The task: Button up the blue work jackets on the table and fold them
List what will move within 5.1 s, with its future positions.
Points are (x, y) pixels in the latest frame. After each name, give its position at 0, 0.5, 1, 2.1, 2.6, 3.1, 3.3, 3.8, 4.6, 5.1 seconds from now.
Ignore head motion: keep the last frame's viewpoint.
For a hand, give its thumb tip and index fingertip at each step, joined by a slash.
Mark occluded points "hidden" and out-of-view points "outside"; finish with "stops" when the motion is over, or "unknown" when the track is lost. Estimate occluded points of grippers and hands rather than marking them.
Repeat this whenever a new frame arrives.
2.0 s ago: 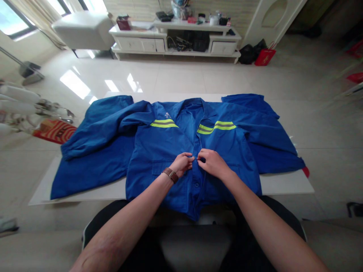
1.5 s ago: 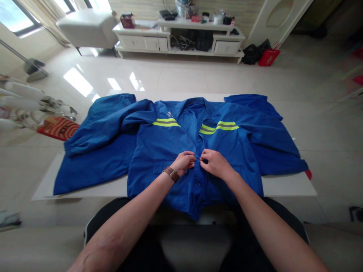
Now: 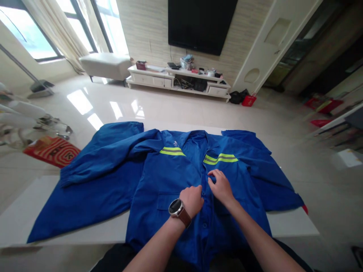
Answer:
blue work jacket with yellow reflective stripes: (203, 181) (200, 173) (198, 169) (203, 176) (200, 176) (201, 175) (203, 176) stops
left hand: (201, 197)/(201, 193) (201, 196)/(202, 193) (202, 198)/(204, 197) (198, 189)/(198, 187) (197, 181)/(200, 178) (196, 171)/(198, 171) (199, 170)/(199, 172) (204, 172)/(204, 172) (209, 168)/(204, 172) (206, 168)/(202, 171)
right hand: (208, 176)/(206, 175) (185, 143)/(182, 144) unknown

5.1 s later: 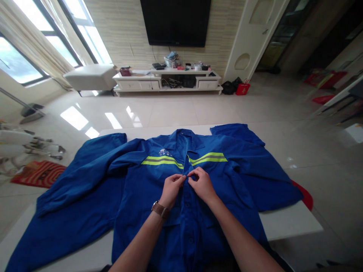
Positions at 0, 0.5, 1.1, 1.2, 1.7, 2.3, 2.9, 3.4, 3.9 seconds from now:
left hand: (187, 176)/(185, 179) (188, 176)/(181, 176) (185, 178)/(180, 176) (185, 178)/(180, 176) (187, 177)/(181, 175) (189, 183)/(189, 177) (182, 183)/(187, 174) (182, 168)/(182, 165) (183, 166)/(183, 164)
right hand: (190, 178)/(187, 178) (190, 178)/(188, 178) (190, 178)/(187, 178) (189, 178)/(187, 178) (187, 175)/(185, 175) (191, 175)/(192, 172) (195, 184)/(189, 179) (191, 162)/(188, 160) (188, 162)/(184, 160)

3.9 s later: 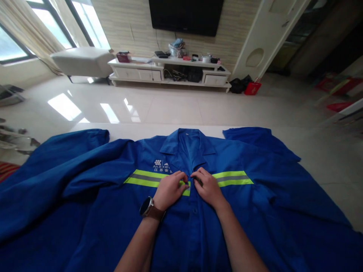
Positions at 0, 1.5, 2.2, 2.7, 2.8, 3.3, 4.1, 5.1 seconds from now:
left hand: (188, 186)/(187, 183) (188, 180)/(190, 180) (189, 179)/(191, 181) (191, 178)/(189, 178) (190, 178)/(188, 174) (188, 181)/(188, 173) (191, 178)/(189, 185) (192, 175)/(189, 182)

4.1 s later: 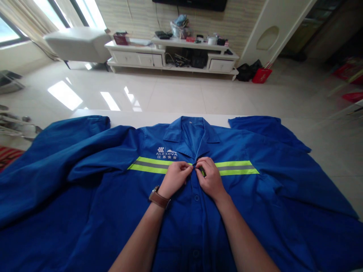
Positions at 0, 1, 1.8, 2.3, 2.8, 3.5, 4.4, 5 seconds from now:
blue work jacket with yellow reflective stripes: (196, 197) (195, 198) (195, 197) (195, 197) (195, 196) (195, 195) (195, 195) (195, 213)
left hand: (194, 166)/(192, 173) (195, 163)/(192, 170) (190, 169)/(187, 174) (192, 169)/(188, 167) (191, 168)/(188, 166) (191, 167)/(188, 166) (190, 167)/(188, 167) outside
right hand: (198, 168)/(196, 170) (199, 168)/(193, 164) (197, 169)/(193, 166) (201, 170)/(199, 165) (202, 169)/(196, 171) (202, 169)/(194, 168) (199, 170)/(199, 163) (212, 219)/(213, 211)

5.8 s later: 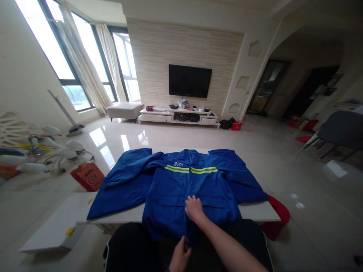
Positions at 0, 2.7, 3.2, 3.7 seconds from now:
left hand: (191, 250)/(190, 246) (181, 189)/(183, 186) (186, 181)/(187, 179) (160, 163)/(161, 162)

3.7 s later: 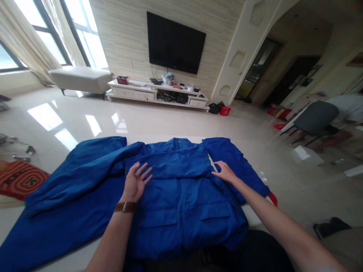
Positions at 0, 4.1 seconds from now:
left hand: (138, 164)/(141, 161) (56, 124)/(55, 120)
right hand: (212, 171)/(213, 163) (202, 177)/(201, 177)

